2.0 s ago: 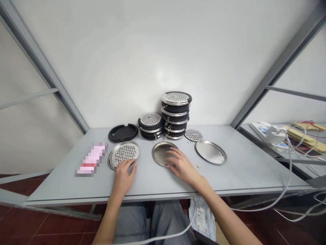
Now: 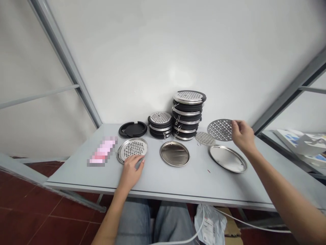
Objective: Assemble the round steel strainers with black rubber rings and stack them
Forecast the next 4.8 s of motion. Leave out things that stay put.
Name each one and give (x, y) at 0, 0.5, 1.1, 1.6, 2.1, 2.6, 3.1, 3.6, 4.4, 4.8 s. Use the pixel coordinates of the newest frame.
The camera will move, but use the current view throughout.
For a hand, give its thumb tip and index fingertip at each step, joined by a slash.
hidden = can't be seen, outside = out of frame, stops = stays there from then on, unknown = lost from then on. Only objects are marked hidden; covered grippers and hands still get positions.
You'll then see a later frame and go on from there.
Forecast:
round steel tray: (175, 154) (175, 154) (175, 154) (175, 154) (175, 152) (173, 152) (173, 152) (173, 153) (179, 160) (182, 163)
flat perforated steel disc: (222, 130) (182, 141) (176, 152) (175, 152) (175, 152) (174, 153) (173, 152) (174, 154) (180, 160) (182, 164)
left hand: (143, 160)/(145, 157) (142, 160)/(144, 157) (142, 160)/(144, 157) (145, 160)/(146, 156) (166, 163)/(169, 154) (164, 162)/(168, 157) (163, 162)/(168, 157) (165, 162)/(166, 159) (168, 166)/(171, 165) (167, 168)/(172, 167)
right hand: (232, 122)/(229, 123) (189, 137)/(186, 136) (181, 158)/(180, 145) (186, 153)/(182, 148) (184, 154)/(181, 148) (186, 154)/(180, 148) (187, 150)/(179, 147) (188, 147)/(181, 149) (185, 153)/(184, 154) (185, 153)/(184, 154)

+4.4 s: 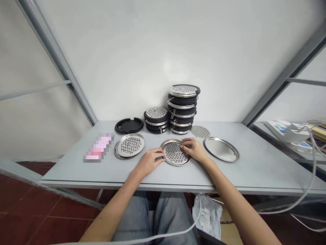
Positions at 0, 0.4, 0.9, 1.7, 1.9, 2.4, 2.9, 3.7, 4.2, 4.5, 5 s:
round steel tray: (175, 152) (178, 156) (174, 154) (173, 155) (175, 153) (174, 153) (175, 153) (175, 154) (179, 157) (180, 157) (179, 161)
flat perforated steel disc: (176, 152) (178, 155) (175, 154) (174, 151) (175, 152) (175, 152) (175, 153) (175, 154) (180, 157) (180, 156) (178, 161)
left hand: (164, 159)/(167, 157) (164, 160)/(169, 159) (169, 170)/(166, 147) (156, 155)/(163, 155) (166, 164)/(164, 152) (166, 166)/(166, 157) (166, 163)/(165, 157) (167, 165)/(165, 159) (173, 171)/(174, 150) (183, 166)/(181, 141) (178, 178)/(181, 147)

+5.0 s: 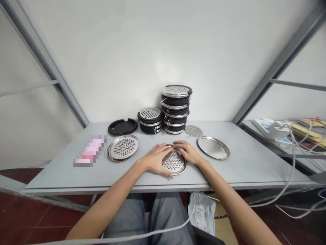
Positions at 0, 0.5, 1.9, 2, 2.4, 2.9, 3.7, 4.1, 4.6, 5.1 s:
round steel tray: (173, 161) (168, 154) (166, 152) (166, 151) (164, 150) (163, 150) (161, 154) stops
flat perforated steel disc: (173, 161) (168, 154) (165, 152) (165, 150) (163, 148) stops
rimmed perforated steel lid: (124, 146) (124, 146) (124, 146) (124, 146) (124, 146) (124, 146) (124, 147) (124, 142) (152, 141) (161, 139)
left hand: (172, 178)/(175, 147) (171, 171)/(166, 141) (167, 167)/(163, 137) (167, 166)/(162, 137) (166, 160)/(160, 136) (163, 154)/(155, 135) (136, 153)/(123, 134) (136, 151)/(124, 130) (160, 160)/(148, 126) (151, 148)/(148, 133)
right hand: (179, 148)/(172, 148) (169, 146)/(165, 143) (165, 141)/(163, 144) (166, 140)/(164, 143) (168, 144)/(165, 144) (193, 147)/(193, 139) (194, 150)/(194, 147) (195, 150)/(193, 146) (162, 148)/(159, 143) (177, 144)/(171, 139)

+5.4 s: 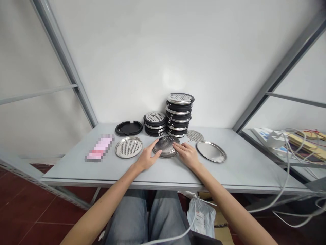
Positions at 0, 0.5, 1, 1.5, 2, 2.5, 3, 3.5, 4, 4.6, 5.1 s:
round steel tray: (167, 154) hidden hidden hidden hidden (166, 146) (168, 148) (167, 146) (167, 147) (166, 147) hidden
rimmed perforated steel lid: (167, 146) (167, 147) (166, 145) (166, 147) (166, 148) (166, 144) (167, 143) (167, 143) (167, 145) (166, 144) (176, 147)
left hand: (160, 151)/(159, 140) (163, 157)/(158, 141) (162, 154)/(158, 140) (162, 156)/(157, 143) (165, 160)/(159, 144) (158, 148)/(156, 144) (156, 151)/(161, 144) stops
right hand: (180, 149)/(172, 145) (179, 154)/(177, 144) (173, 149)/(175, 139) (173, 148)/(173, 142) (175, 149)/(172, 145) (175, 148)/(175, 139) (176, 148)/(176, 138) (176, 148)/(177, 145) (175, 149)/(174, 141) (172, 150)/(172, 143) (185, 154)/(180, 150)

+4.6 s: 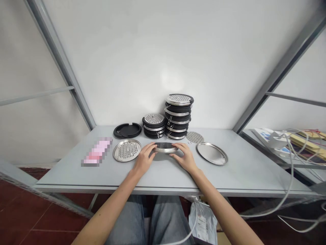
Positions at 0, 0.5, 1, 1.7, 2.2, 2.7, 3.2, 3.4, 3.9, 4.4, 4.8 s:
rimmed perforated steel lid: (165, 147) (176, 150) (179, 149) (181, 150) (181, 149) (180, 150) (182, 150) (182, 150) (180, 150) (168, 151) (168, 155)
black rubber ring base: (127, 131) (127, 131) (126, 130) (128, 129) (135, 147) (156, 155) (155, 154) (152, 154) (154, 152) (158, 156) (161, 158)
left hand: (155, 152)/(158, 145) (155, 154)/(157, 147) (136, 135)/(134, 130) (131, 132)/(131, 128) (130, 156)/(135, 151) (142, 151)/(147, 145) (141, 152)/(142, 147) (154, 159)/(150, 148) (152, 152)/(154, 151) (159, 154)/(164, 148) (162, 171)/(163, 149)
right hand: (172, 153)/(172, 145) (185, 157)/(180, 153) (185, 159)/(183, 154) (184, 161)/(182, 154) (185, 159)/(182, 157) (180, 163)/(179, 157) (169, 165)/(162, 158) (165, 163)/(158, 155) (176, 157)/(173, 149) (170, 165)/(164, 159) (179, 152)/(177, 147)

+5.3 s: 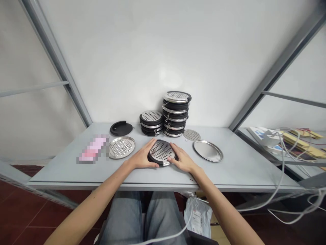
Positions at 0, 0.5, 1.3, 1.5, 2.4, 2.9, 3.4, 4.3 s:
rimmed perforated steel lid: (162, 152) (162, 151) (161, 149) (161, 149) (161, 148) (163, 146) (162, 144) (160, 132)
black rubber ring base: (160, 154) (160, 153) (159, 151) (159, 151) (159, 151) (160, 148) (160, 147) (156, 134)
left hand: (159, 168)/(157, 139) (156, 165)/(152, 137) (158, 163)/(155, 142) (158, 164)/(155, 142) (157, 162)/(157, 144) (155, 153)/(154, 140) (151, 148)/(151, 142) (148, 147)/(150, 141)
right hand: (168, 158)/(169, 143) (169, 161)/(172, 142) (167, 160)/(170, 142) (167, 159)/(170, 142) (173, 153)/(170, 144) (177, 150)/(175, 142) (173, 153)/(174, 140) (171, 143)/(166, 136)

